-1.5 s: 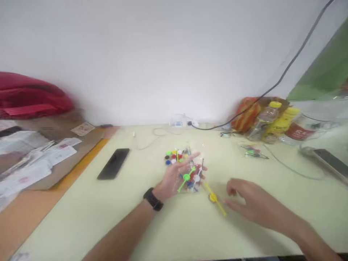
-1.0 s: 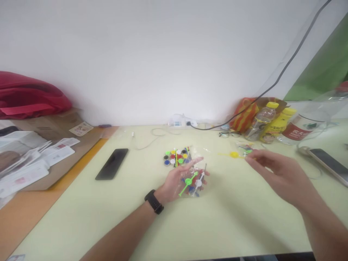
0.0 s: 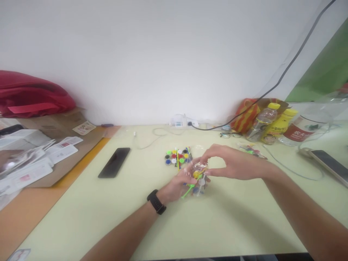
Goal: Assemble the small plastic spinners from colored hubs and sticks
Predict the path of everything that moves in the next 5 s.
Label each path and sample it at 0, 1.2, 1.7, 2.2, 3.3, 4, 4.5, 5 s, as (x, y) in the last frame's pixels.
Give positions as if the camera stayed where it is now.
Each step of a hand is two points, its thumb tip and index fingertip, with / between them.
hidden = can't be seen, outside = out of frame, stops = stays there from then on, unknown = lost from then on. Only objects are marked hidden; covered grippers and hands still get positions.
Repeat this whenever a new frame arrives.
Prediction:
yellow assembled spinner: (197, 175) (194, 172) (192, 169) hidden (188, 182) (189, 183) (188, 180) (192, 188)
clear plastic bag of spinners: (197, 181) (199, 174) (198, 167) (199, 171) (195, 184) (196, 181) (196, 179) (200, 187)
left hand: (199, 183)/(206, 160) (205, 181)/(202, 166) (202, 173)/(200, 167) (204, 175)/(200, 165) (199, 170)/(197, 165) (185, 160)/(188, 160) (190, 162)/(188, 156) (196, 166)/(196, 162)

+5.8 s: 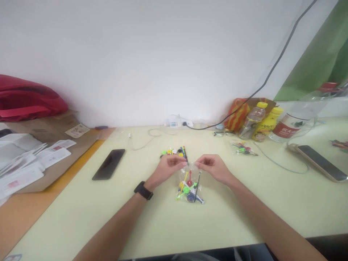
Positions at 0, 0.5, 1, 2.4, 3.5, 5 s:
yellow assembled spinner: (182, 186) (183, 181) (182, 179) (182, 173) (182, 172) (183, 183)
clear plastic bag of spinners: (190, 186) (190, 181) (189, 180) (188, 175) (189, 173) (191, 184)
left hand: (187, 164)/(187, 163) (185, 165)/(185, 162) (182, 161)/(183, 159) (181, 160)/(182, 159) (181, 161)/(182, 160) (185, 169)/(181, 172)
right hand: (196, 164)/(196, 166) (196, 164)/(197, 164) (198, 163)/(197, 161) (200, 159)/(197, 157) (201, 161)/(197, 159) (197, 171)/(200, 174)

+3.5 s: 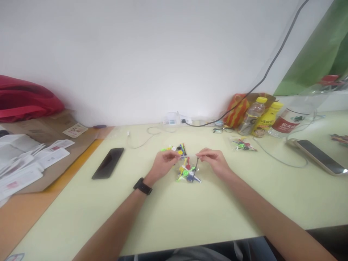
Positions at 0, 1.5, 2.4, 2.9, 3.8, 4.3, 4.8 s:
yellow assembled spinner: (182, 170) (183, 180) hidden hidden hidden hidden hidden
clear plastic bag of spinners: (188, 170) (190, 181) (257, 167) (259, 165) (261, 162) stops
red hub: hidden hidden (175, 154) (175, 154) hidden hidden (185, 166)
green hub: hidden hidden (176, 158) (176, 158) hidden hidden (187, 170)
yellow hub: hidden (180, 153) (180, 153) (180, 153) hidden hidden (189, 165)
blue hub: hidden (181, 157) (181, 157) (181, 157) hidden hidden (194, 169)
white hub: hidden hidden (174, 149) (174, 149) hidden hidden (183, 162)
left hand: (181, 158)/(181, 158) (184, 167)/(181, 170) (160, 146)/(160, 145) (160, 146)/(160, 145) (171, 157)/(174, 147) (172, 157)/(176, 150) (173, 155)/(176, 148)
right hand: (200, 158)/(196, 156) (196, 168)/(200, 171) (253, 178)/(249, 181) unknown

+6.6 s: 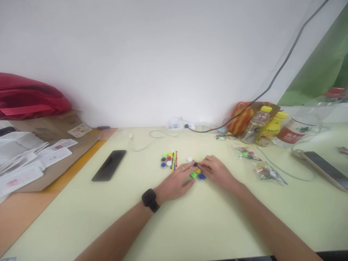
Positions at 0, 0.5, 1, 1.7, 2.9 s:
red stick: hidden hidden hidden (205, 158) (192, 175)
left hand: (194, 181)/(201, 169) (192, 179)/(198, 175) (194, 183)/(196, 183) (198, 186)/(205, 180) (183, 159)/(184, 159)
right hand: (203, 168)/(201, 169) (207, 164)/(206, 166) (206, 165)/(205, 167) (209, 162)/(208, 165) (193, 171)/(186, 162)

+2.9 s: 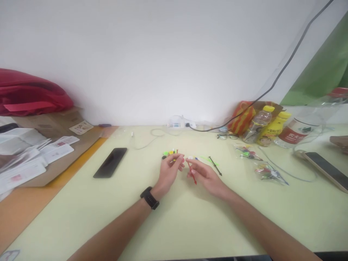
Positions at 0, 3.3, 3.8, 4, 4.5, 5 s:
red hub: hidden (196, 166) (195, 167) (195, 167) (191, 171) (188, 170)
red stick: (192, 173) (207, 167) (206, 168) (206, 168) (200, 173) (203, 165)
right hand: (193, 169)/(186, 161) (196, 170)/(194, 167) (196, 171)/(194, 169) (196, 171)/(193, 169) (194, 175)/(190, 170) (200, 166)/(194, 166)

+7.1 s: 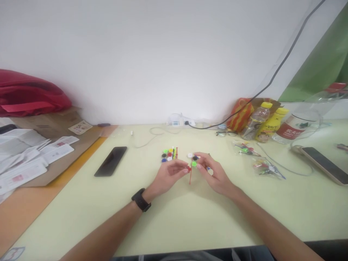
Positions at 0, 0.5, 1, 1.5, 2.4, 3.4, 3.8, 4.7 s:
red hub: (189, 167) (189, 167) (188, 167) (188, 165) (180, 159) (178, 158) (180, 159) (183, 162)
red stick: (191, 173) (191, 172) (190, 169) (188, 167) hidden hidden hidden (185, 164)
left hand: (189, 172)/(189, 167) (188, 171)/(188, 167) (188, 170)/(187, 167) (187, 169)/(186, 166) (178, 159)/(180, 162) (177, 157)/(180, 159) (178, 159)/(182, 159) (181, 162)/(185, 160)
right hand: (199, 166)/(194, 155) (197, 166)/(202, 170) (198, 163)/(196, 155) (201, 161)/(209, 176) (217, 179)/(210, 183) (215, 156)/(212, 162) (221, 157)/(218, 171) (205, 162)/(211, 166)

